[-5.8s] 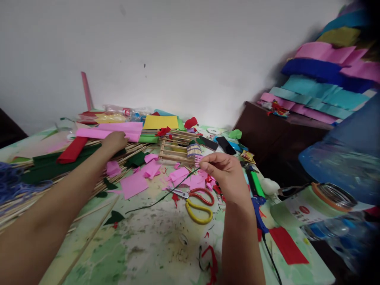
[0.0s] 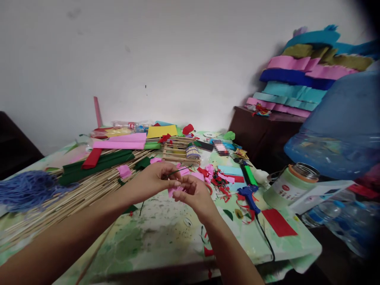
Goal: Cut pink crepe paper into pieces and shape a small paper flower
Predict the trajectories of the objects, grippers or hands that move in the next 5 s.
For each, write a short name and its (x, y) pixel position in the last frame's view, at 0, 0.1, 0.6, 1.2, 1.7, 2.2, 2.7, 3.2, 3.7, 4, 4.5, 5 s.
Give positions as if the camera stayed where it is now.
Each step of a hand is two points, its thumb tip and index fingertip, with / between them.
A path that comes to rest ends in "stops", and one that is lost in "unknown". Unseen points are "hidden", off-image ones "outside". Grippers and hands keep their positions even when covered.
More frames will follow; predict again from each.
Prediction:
green wire flower stem: (148, 192) (150, 195) (139, 216) (151, 192) (154, 184) (148, 191) (139, 190) (146, 194) (146, 191) stops
pleated pink crepe paper flower piece: (175, 185) (177, 185) (184, 179) (173, 153) (171, 151) (175, 153) (184, 150) (172, 154) stops
left hand: (181, 183)/(182, 182) (184, 183)/(184, 183) (170, 175)/(175, 175) (169, 158)/(171, 155) (167, 152)/(168, 156) (167, 157)/(171, 158) (163, 165)/(166, 165) (168, 155)/(171, 155) (169, 154)/(171, 157) (168, 153)/(170, 158) stops
right hand: (173, 193)/(177, 184) (174, 192)/(178, 185) (182, 178)/(184, 176) (171, 148)/(174, 149) (169, 150)/(171, 151) (173, 150)/(174, 150) (185, 150)/(185, 149) (171, 151)/(173, 152) (171, 152)/(172, 152) (170, 153)/(170, 153) (166, 156)/(169, 147) (168, 154)/(166, 155)

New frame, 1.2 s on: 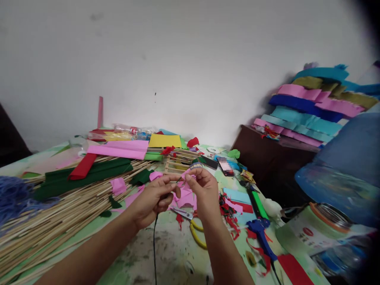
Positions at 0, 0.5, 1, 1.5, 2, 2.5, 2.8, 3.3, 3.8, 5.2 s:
green wire flower stem: (154, 234) (159, 222) (152, 234) (143, 241) (147, 237) (147, 231) (148, 232) (149, 231) (149, 232) (156, 237)
pleated pink crepe paper flower piece: (185, 179) (182, 176) (189, 181) (204, 183) (183, 180) (184, 179) (183, 179) (183, 181) (183, 181) (186, 180)
left hand: (180, 185)/(182, 180) (178, 177)/(179, 181) (179, 184)/(182, 184) (177, 201)/(180, 200) (178, 180)/(181, 179) (180, 179)/(180, 181) (180, 178)/(180, 183) (177, 177)/(175, 186) (178, 179)/(177, 186) (173, 188)/(179, 179)
right hand: (186, 175)/(188, 176) (181, 175)/(183, 176) (188, 178)/(189, 177) (207, 184)/(208, 184) (183, 176)/(185, 176) (183, 177)/(183, 176) (181, 178)/(182, 178) (176, 182)/(180, 170) (179, 179)/(177, 181) (181, 178)/(180, 182)

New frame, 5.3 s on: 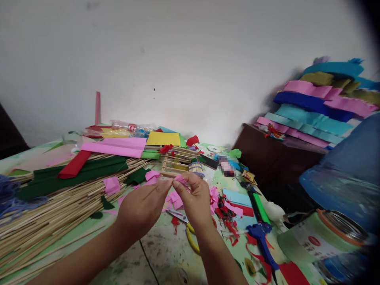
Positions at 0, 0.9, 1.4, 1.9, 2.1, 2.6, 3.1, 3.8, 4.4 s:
green wire flower stem: (144, 250) (138, 230) (154, 269) outside outside (149, 283) (148, 281) outside outside
pleated pink crepe paper flower piece: (180, 183) hidden hidden hidden (169, 208) (166, 202) (179, 201) (157, 201) (157, 201)
blue hot glue gun: (261, 241) (261, 241) (261, 241) (261, 241) (261, 241) (261, 241) (261, 241) (258, 233) (181, 227)
left hand: (166, 191)/(172, 183) (146, 163)/(146, 159) (152, 187)/(153, 185) (157, 204)/(157, 199) (167, 208)/(164, 206) (168, 212)/(166, 207) (162, 215)/(163, 206) (160, 208)/(161, 204) (165, 211)/(163, 208)
right hand: (175, 181)/(173, 185) (177, 182)/(174, 185) (203, 212)/(204, 211) (187, 217)/(188, 214) (173, 204)/(173, 200) (167, 200)/(167, 202) (181, 200)/(179, 198) (258, 239)/(266, 242) (189, 243)/(188, 228)

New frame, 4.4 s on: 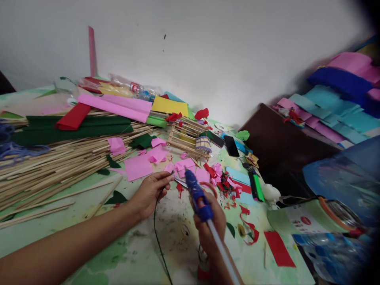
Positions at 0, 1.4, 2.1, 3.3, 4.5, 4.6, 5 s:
pleated pink crepe paper flower piece: (172, 169) (172, 169) (172, 169) (211, 164) (220, 148) (221, 149) (226, 157)
blue hot glue gun: (198, 196) (197, 193) (250, 194) (265, 198) stops
left hand: (173, 178)/(172, 175) (172, 175)/(170, 172) (171, 169)/(167, 167) (198, 156)/(205, 149) (204, 149)/(206, 146) (204, 151)/(207, 149) (209, 160)/(215, 160)
right hand: (199, 209)/(198, 196) (194, 206)/(197, 190) (248, 198)/(253, 199) (267, 148)/(255, 152) (212, 149)/(209, 148) (214, 149)/(210, 148) (219, 153)/(214, 150)

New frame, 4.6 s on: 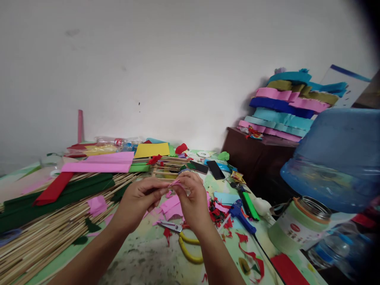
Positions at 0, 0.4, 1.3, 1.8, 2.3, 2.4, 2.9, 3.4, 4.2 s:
pleated pink crepe paper flower piece: (176, 184) (178, 190) (179, 192) (178, 192) (179, 195) (181, 196) (179, 205) (165, 190) (162, 182)
left hand: (166, 189)/(170, 186) (171, 196)/(176, 194) (175, 202)/(175, 202) (177, 200)/(174, 191) (177, 207)/(180, 188) (178, 209)/(180, 188) (188, 223)/(193, 207) (174, 200)/(171, 203) (172, 188)/(170, 193)
right hand: (174, 184)/(171, 184) (180, 186)/(172, 186) (187, 185)/(174, 187) (187, 186)/(181, 170) (191, 185)/(186, 164) (190, 185)/(186, 164) (181, 190)/(186, 165) (193, 176)/(185, 176) (173, 185)/(172, 186)

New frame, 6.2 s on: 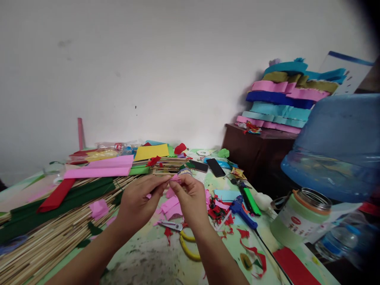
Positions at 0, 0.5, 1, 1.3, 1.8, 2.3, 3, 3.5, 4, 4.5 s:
green wire flower stem: (108, 207) (149, 230) (135, 248) (127, 260) (137, 245) (145, 232) (142, 225) (179, 191) (175, 186) (149, 256)
pleated pink crepe paper flower piece: (175, 180) (177, 180) (182, 180) (184, 183) (183, 183) (183, 179) (202, 172) (190, 176) (187, 177) (189, 179)
left hand: (166, 187)/(173, 179) (171, 184)/(160, 171) (176, 187)/(174, 172) (177, 187)/(166, 173) (176, 185)/(165, 170) (177, 189)/(172, 172) (147, 172)/(146, 156) (185, 199)/(186, 185) (171, 187)/(176, 190) (179, 189)/(180, 189)
right hand: (172, 182)/(169, 183) (173, 183)/(173, 188) (177, 182)/(176, 188) (178, 182)/(176, 186) (176, 182)/(174, 186) (176, 184)/(177, 190) (198, 173)/(200, 180) (184, 176)/(187, 184) (178, 178)/(180, 183) (178, 180)/(182, 185)

